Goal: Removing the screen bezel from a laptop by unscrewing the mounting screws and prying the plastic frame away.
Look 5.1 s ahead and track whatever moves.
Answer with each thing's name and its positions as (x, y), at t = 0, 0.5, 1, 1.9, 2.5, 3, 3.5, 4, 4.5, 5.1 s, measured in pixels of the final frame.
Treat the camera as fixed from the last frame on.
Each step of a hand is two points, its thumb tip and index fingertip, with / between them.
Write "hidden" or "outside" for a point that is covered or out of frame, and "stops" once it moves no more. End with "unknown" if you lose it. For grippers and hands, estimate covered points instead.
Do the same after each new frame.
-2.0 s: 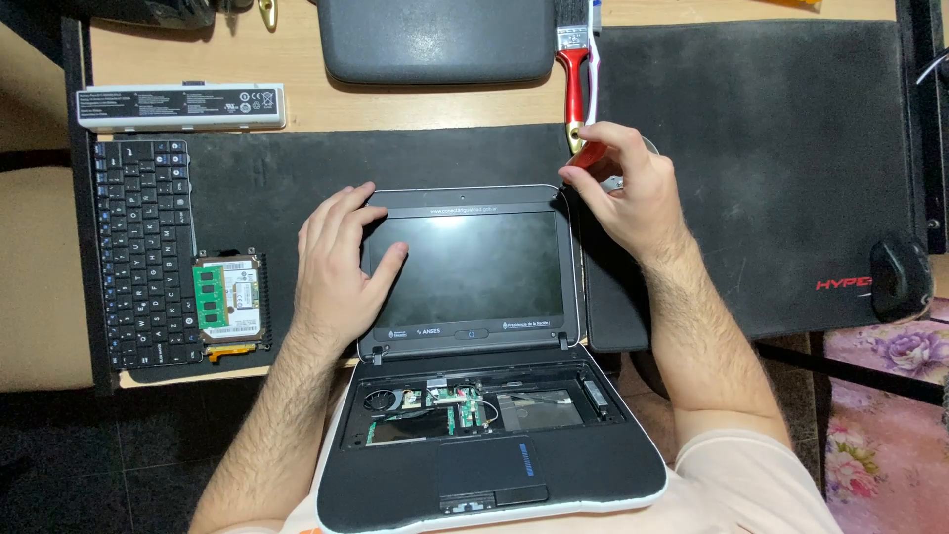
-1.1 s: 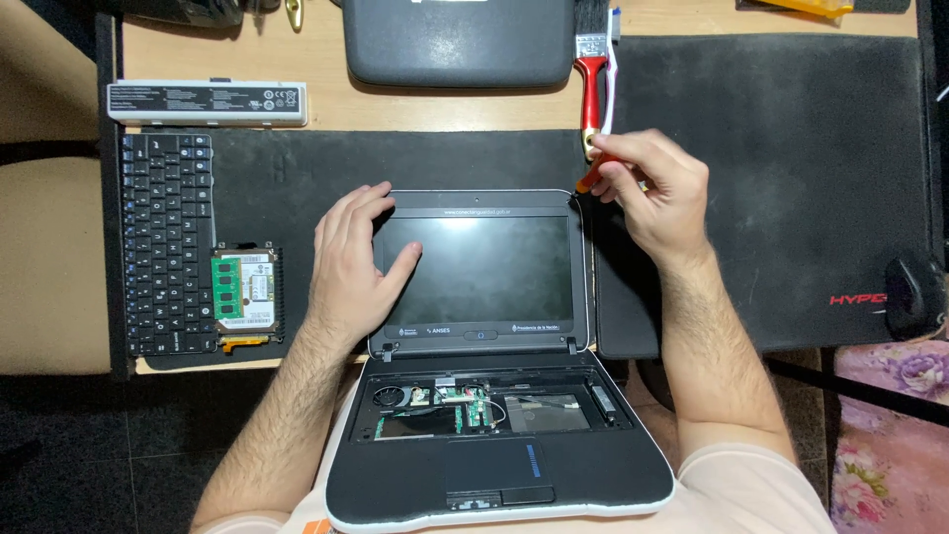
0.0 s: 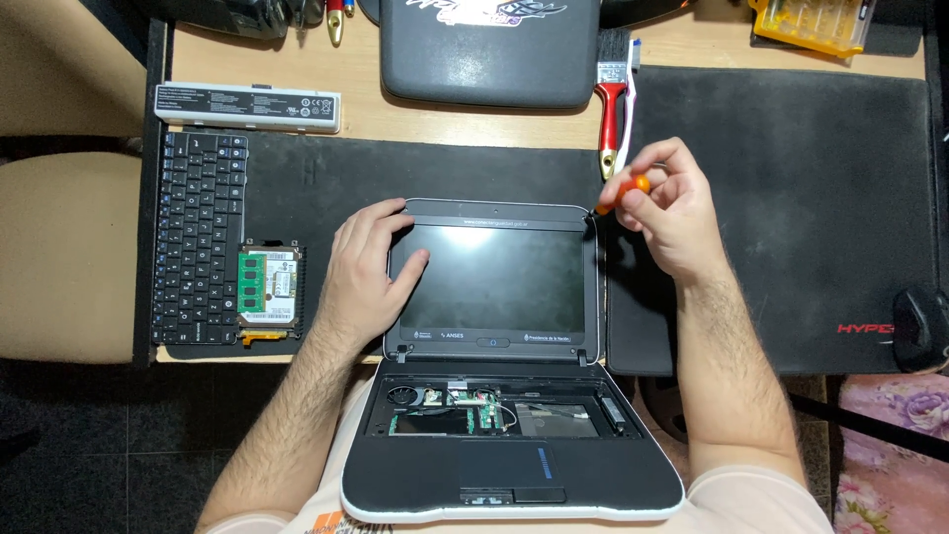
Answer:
orange and red screwdriver: (620, 194) (616, 190) (616, 189) (624, 192) (614, 183) (646, 178) (690, 155) (661, 163) (435, 192) (410, 171)
left hand: (424, 250)/(412, 220) (424, 251)/(412, 222) (427, 253)/(414, 225) (427, 253)/(414, 228) (426, 253)/(415, 230) (426, 253)/(415, 232) (427, 254)/(414, 231) (425, 252)/(409, 219) (391, 237)/(396, 218) (392, 236)/(402, 222)
right hand: (622, 190)/(633, 163) (636, 171)/(624, 166) (639, 173)/(613, 165) (621, 186)/(624, 168) (639, 166)/(605, 151) (654, 162)/(643, 145) (668, 153)/(673, 156) (635, 167)/(643, 168) (428, 213)/(406, 156) (397, 194)/(391, 150)

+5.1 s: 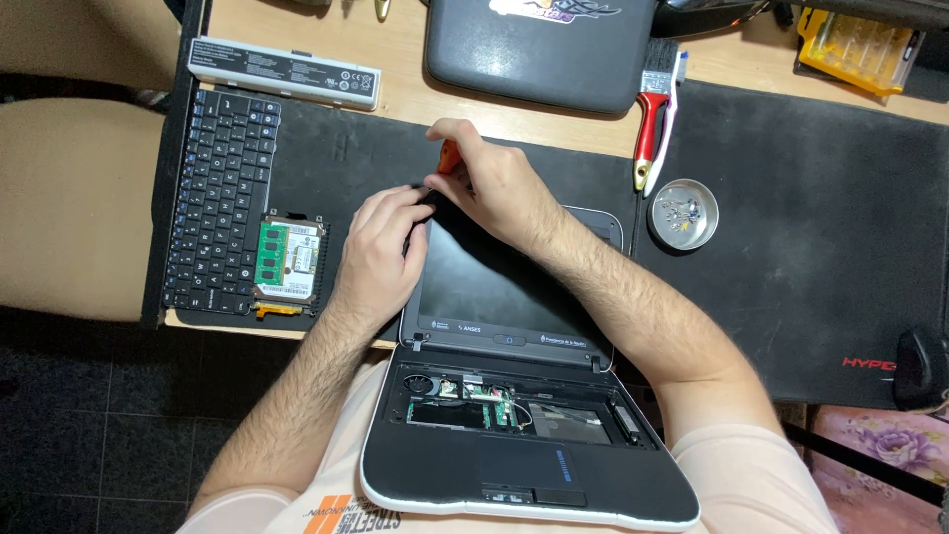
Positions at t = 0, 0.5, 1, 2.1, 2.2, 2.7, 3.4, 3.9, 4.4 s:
right hand: (432, 180)/(433, 135) (426, 165)/(418, 131) (444, 148)/(413, 140) (449, 138)/(415, 135) (439, 154)/(433, 133) (434, 159)/(427, 150) (438, 162)/(435, 145) (456, 134)/(418, 132) (454, 137)/(444, 111)

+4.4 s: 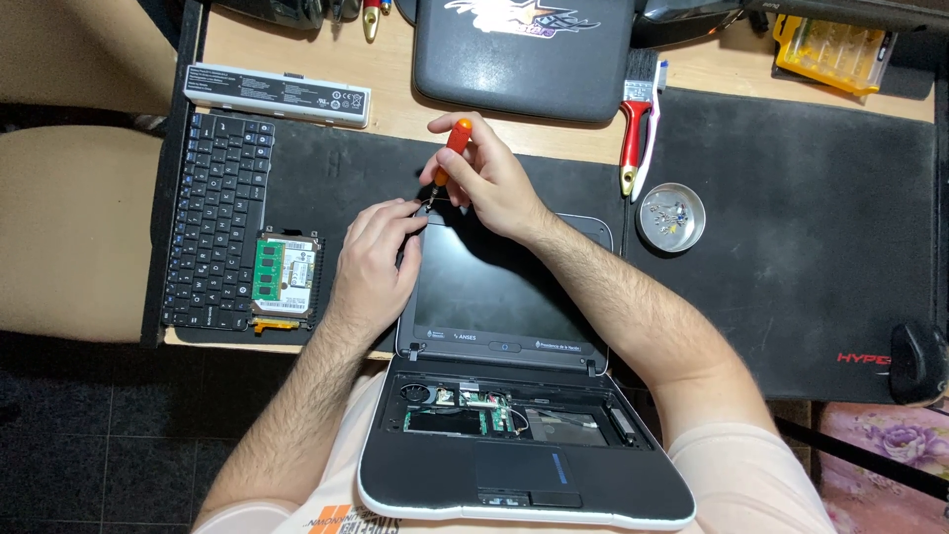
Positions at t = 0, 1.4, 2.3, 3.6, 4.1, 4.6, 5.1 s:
orange and red screwdriver: (448, 159) (771, 188) (639, 331) (627, 355) stops
left hand: (414, 235)/(426, 219) (411, 235)/(425, 219) (409, 278)/(428, 265) (408, 274)/(427, 264) (426, 285)/(426, 267) (419, 280)/(425, 265) (417, 279)/(424, 264)
right hand: (443, 151)/(432, 126) (759, 179)/(754, 184) (609, 338)/(649, 297) (626, 368)/(633, 342) (637, 378)/(640, 345) (639, 371)/(632, 351) (645, 356)/(605, 354)

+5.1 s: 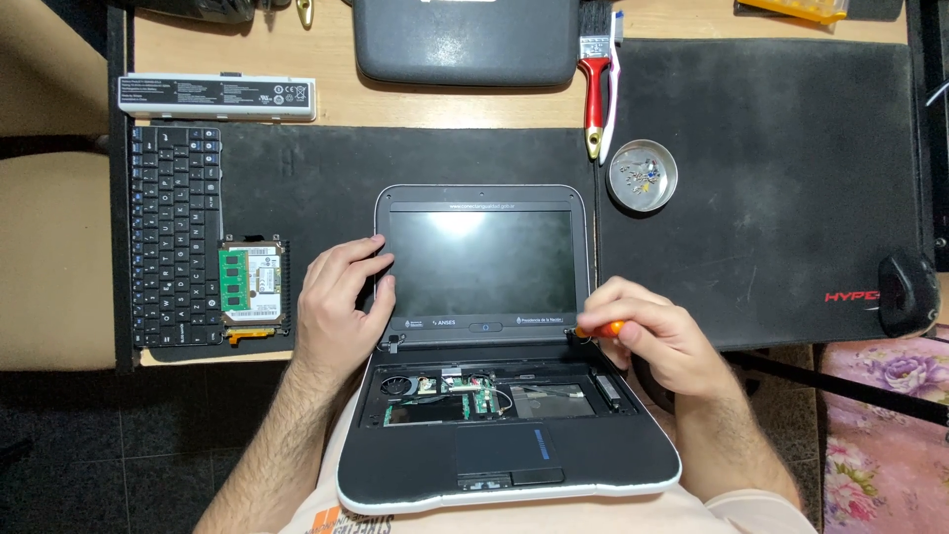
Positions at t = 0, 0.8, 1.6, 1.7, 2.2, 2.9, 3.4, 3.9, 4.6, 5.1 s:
orange and red screwdriver: (607, 329) (606, 327) (620, 274) (622, 271) (609, 299) (613, 327) (608, 296) (615, 299) (629, 295) (618, 302)
left hand: (387, 275)/(391, 258) (387, 276)/(391, 260) (387, 276)/(391, 263) (387, 275)/(391, 262) (387, 276)/(390, 263) (387, 275)/(391, 262) (386, 277)/(390, 262) (383, 275)/(384, 257) (376, 292)/(371, 251) (379, 309)/(372, 259)
right hand: (620, 325)/(582, 327) (631, 320)/(587, 326) (625, 265)/(618, 244) (631, 258)/(623, 244) (596, 304)/(601, 287) (586, 348)/(603, 312) (624, 289)/(591, 275) (607, 303)/(604, 280) (638, 289)/(627, 268) (620, 298)/(619, 282)

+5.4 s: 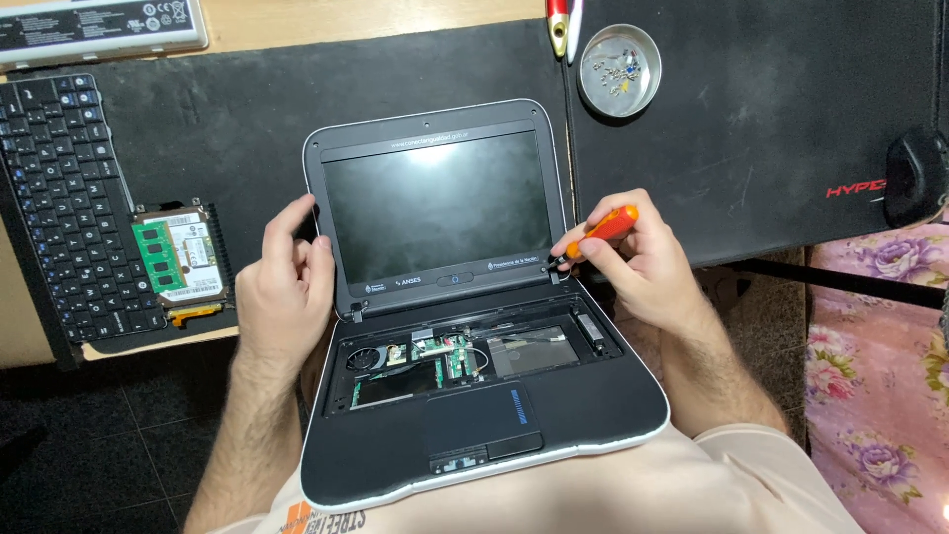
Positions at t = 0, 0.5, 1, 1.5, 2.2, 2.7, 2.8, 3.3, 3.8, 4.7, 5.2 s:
orange and red screwdriver: (598, 234) (593, 235) (581, 273) (575, 264) (583, 243) (589, 236) (593, 229) (592, 221) stops
left hand: (317, 245)/(310, 202) (316, 242)/(320, 215) (317, 240)/(324, 217) stops
right hand: (581, 243)/(589, 219) (578, 243)/(584, 222) (570, 299)/(559, 281) (583, 277)/(565, 262) (553, 260)/(552, 236) (566, 243)/(571, 228) (570, 236)/(580, 221) (567, 224)/(598, 188) stops

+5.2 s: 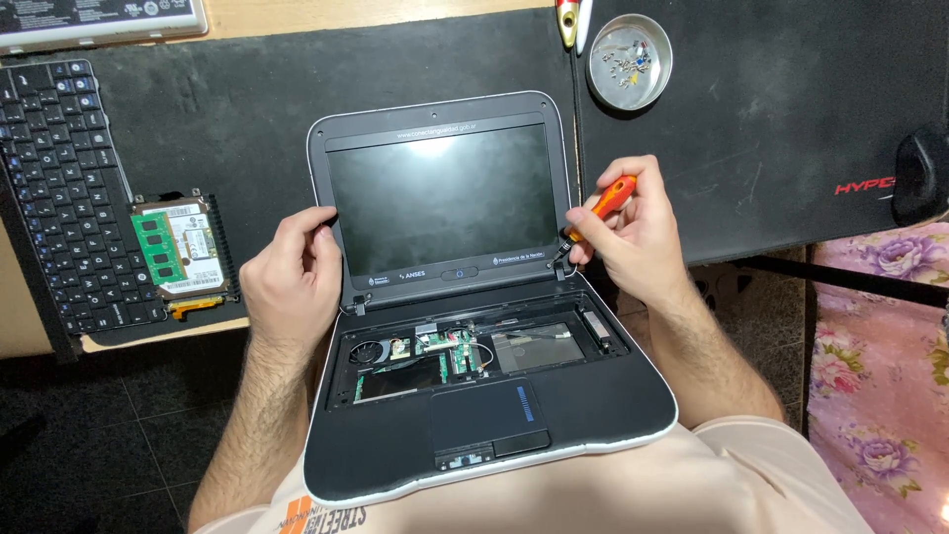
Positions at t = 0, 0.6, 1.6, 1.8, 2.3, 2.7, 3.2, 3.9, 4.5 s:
orange and red screwdriver: (601, 209) (621, 204) (613, 195) (612, 191) (617, 188) (615, 186) (631, 185) (615, 212) (607, 217)
left hand: (318, 229)/(331, 212) (326, 250)/(319, 213) (536, 243)/(538, 248) (551, 248)/(541, 259) (548, 244)/(533, 251) (556, 248)/(542, 248) (554, 241)/(546, 247) (566, 263)/(547, 260) (547, 254)/(514, 258)
right hand: (571, 211)/(602, 180) (596, 204)/(623, 163) (588, 179)/(618, 153) (587, 177)/(615, 151) (589, 176)/(617, 150) (589, 175)/(615, 148) (615, 165)/(643, 143) (594, 215)/(625, 176) (580, 222)/(621, 189)

